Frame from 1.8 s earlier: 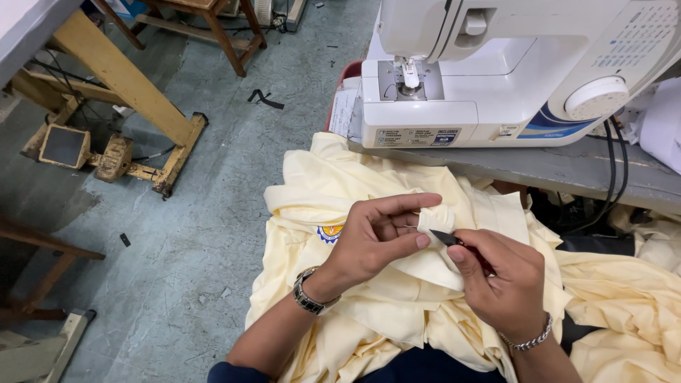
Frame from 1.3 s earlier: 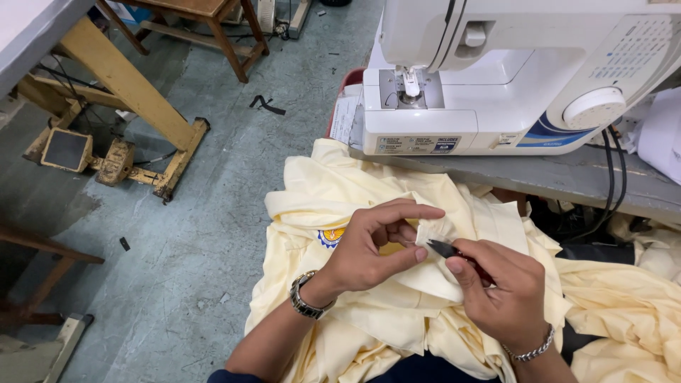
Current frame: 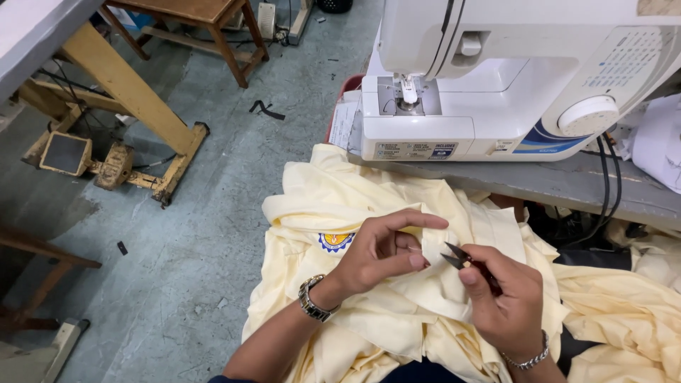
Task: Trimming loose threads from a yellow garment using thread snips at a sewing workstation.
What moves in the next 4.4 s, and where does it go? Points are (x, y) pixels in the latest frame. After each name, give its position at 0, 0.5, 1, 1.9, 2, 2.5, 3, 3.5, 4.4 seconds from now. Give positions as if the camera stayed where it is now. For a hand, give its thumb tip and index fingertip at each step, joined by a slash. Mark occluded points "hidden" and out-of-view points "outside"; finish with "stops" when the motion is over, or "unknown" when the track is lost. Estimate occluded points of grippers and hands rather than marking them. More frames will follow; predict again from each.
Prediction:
red and black thread snips: (469, 265) (440, 270) (437, 277) (430, 278) (427, 283) (449, 313) (454, 286) (456, 280) (457, 281)
left hand: (426, 259)/(444, 225) (413, 286)/(410, 249) (407, 261)/(403, 265) (388, 220)/(402, 245) (402, 230)/(410, 223) (417, 279)/(426, 211) (423, 287)/(440, 249) (421, 306)/(441, 251) (423, 305)/(439, 228)
right hand: (463, 271)/(458, 254) (432, 277)/(436, 264) (432, 284)/(429, 278) (419, 286)/(424, 278) (418, 290)/(420, 280) (420, 319)/(445, 312) (448, 297)/(451, 286) (444, 289)/(455, 276) (447, 289)/(454, 273)

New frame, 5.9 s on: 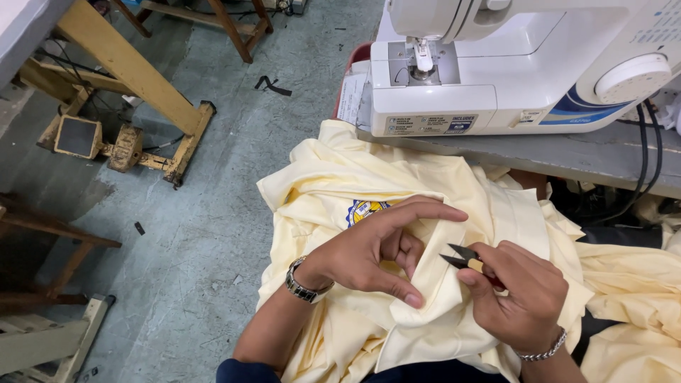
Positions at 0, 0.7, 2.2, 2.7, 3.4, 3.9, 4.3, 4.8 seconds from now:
red and black thread snips: (475, 265) (464, 267) (478, 261) (471, 262) (462, 271) (476, 295) (569, 281) (468, 263)
pale yellow shirt with logo: (426, 273) (425, 275) (425, 275) (426, 275) (426, 276) (424, 277) (467, 266) (475, 245)
left hand: (423, 306)/(460, 218) (422, 309)/(463, 225) (420, 307)/(463, 214) (422, 312)/(465, 222) (420, 319)/(465, 214) (395, 206)/(419, 220) (437, 224)/(404, 221) (513, 143)/(552, 91)
right hand: (465, 274)/(472, 258) (453, 275)/(466, 262) (471, 265)/(473, 258) (466, 264)/(469, 264) (452, 272)/(456, 273) (447, 287)/(455, 285) (536, 269)/(536, 265) (465, 263)/(464, 259)

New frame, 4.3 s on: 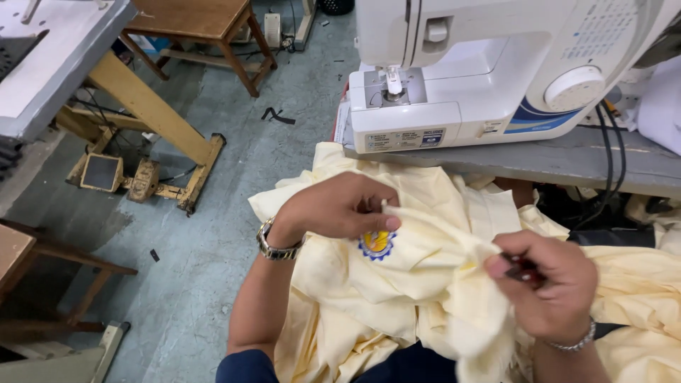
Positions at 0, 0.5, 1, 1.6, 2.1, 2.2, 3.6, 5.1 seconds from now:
red and black thread snips: (521, 269) (435, 260) (441, 285) (554, 167) (632, 86) (633, 114) (440, 254) (442, 289)
pale yellow shirt with logo: (431, 261) (432, 240) (408, 263) (422, 264) (418, 261) (417, 258) (400, 267) (406, 270)
left hand: (401, 224)/(376, 225) (447, 149)/(470, 106) (406, 243)/(417, 223) (412, 262)/(428, 220) (409, 259)/(424, 218) (407, 258)/(424, 218) (409, 283)/(430, 215) (402, 271)/(416, 187)
right hand: (491, 260)/(494, 257) (433, 260)/(431, 256) (421, 290)/(438, 289) (638, 51)/(616, 44) (628, 69)/(604, 68) (636, 97)/(605, 93) (439, 258)/(450, 254) (427, 281)/(425, 274)

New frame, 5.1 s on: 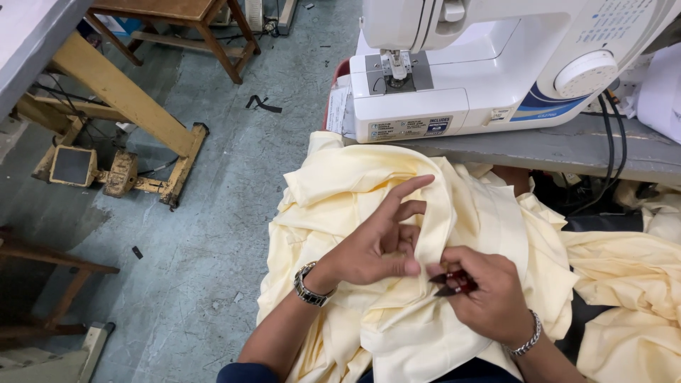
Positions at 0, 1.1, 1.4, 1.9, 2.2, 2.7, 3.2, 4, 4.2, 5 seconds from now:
red and black thread snips: (455, 283) (459, 247) (454, 252) (459, 248) (457, 249) (464, 253) (455, 294) (487, 219) (485, 212) (536, 199)
pale yellow shirt with logo: (420, 266) (417, 263) (417, 263) (416, 264) (416, 263) (418, 264) (413, 261) (420, 261) (420, 259) (437, 257)
left hand: (422, 269)/(430, 179) (437, 262)/(431, 207) (439, 266)/(435, 209) (441, 276)/(437, 210) (442, 278)/(445, 211) (439, 278)/(425, 182) (411, 217)/(378, 161) (433, 277)/(443, 213) (429, 276)/(444, 221) (438, 286)/(472, 245)
right hand: (439, 275)/(438, 268) (446, 256)/(466, 240) (443, 261)/(466, 250) (450, 263)/(470, 240) (450, 260)/(461, 239) (432, 273)/(442, 239) (439, 279)/(442, 286) (457, 215)/(453, 224) (459, 211)/(456, 226) (492, 191)/(492, 215)

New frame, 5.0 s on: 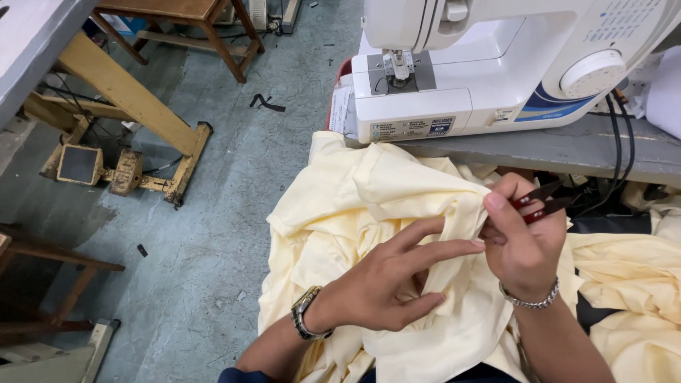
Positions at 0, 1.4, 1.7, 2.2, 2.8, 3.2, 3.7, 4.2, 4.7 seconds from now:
red and black thread snips: (537, 203) (467, 250) (457, 256) (456, 258) (450, 262) (450, 264) (457, 257) (453, 266) (452, 264)
pale yellow shirt with logo: (436, 261) (422, 259) (416, 257) (411, 261) stops
left hand: (438, 290)/(471, 249) (428, 273)/(411, 177) (429, 277)/(413, 177) (428, 279)/(416, 179) (430, 282)/(421, 183) (432, 282)/(421, 184) (429, 285)/(425, 187) (428, 288)/(424, 181) (425, 293)/(425, 180)
right hand: (492, 195)/(492, 219) (454, 264)/(470, 239) (441, 271)/(466, 248) (441, 272)/(466, 251) (436, 272)/(462, 263) (436, 277)/(464, 264) (444, 273)/(466, 250) (440, 282)/(458, 257) (440, 276)/(458, 259)

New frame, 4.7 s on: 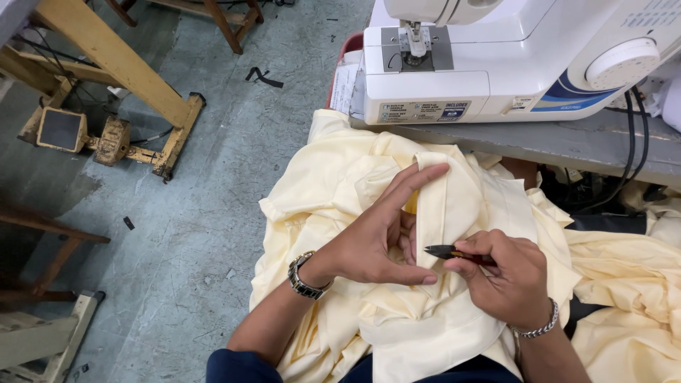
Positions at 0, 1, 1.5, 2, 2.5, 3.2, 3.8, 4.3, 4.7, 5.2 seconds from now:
red and black thread snips: (459, 254) (477, 272) (455, 285) (467, 234) (458, 240) (472, 234) (466, 249) (491, 245) (485, 241) (491, 242)
left hand: (435, 284)/(443, 165) (439, 288)/(447, 169) (426, 223)/(423, 162) (440, 249)/(441, 180) (444, 254)/(449, 182) (442, 268)/(455, 185) (435, 273)/(457, 185) (440, 274)/(442, 164) (442, 279)/(449, 187) (449, 249)/(433, 203)
right hand: (446, 266)/(465, 249) (441, 259)/(452, 253) (428, 295)/(439, 274) (455, 244)/(476, 228) (450, 244)/(465, 239) (461, 246)/(480, 229) (455, 252)/(465, 246) (464, 263)/(476, 228) (468, 253)/(489, 227) (474, 256)/(499, 230)

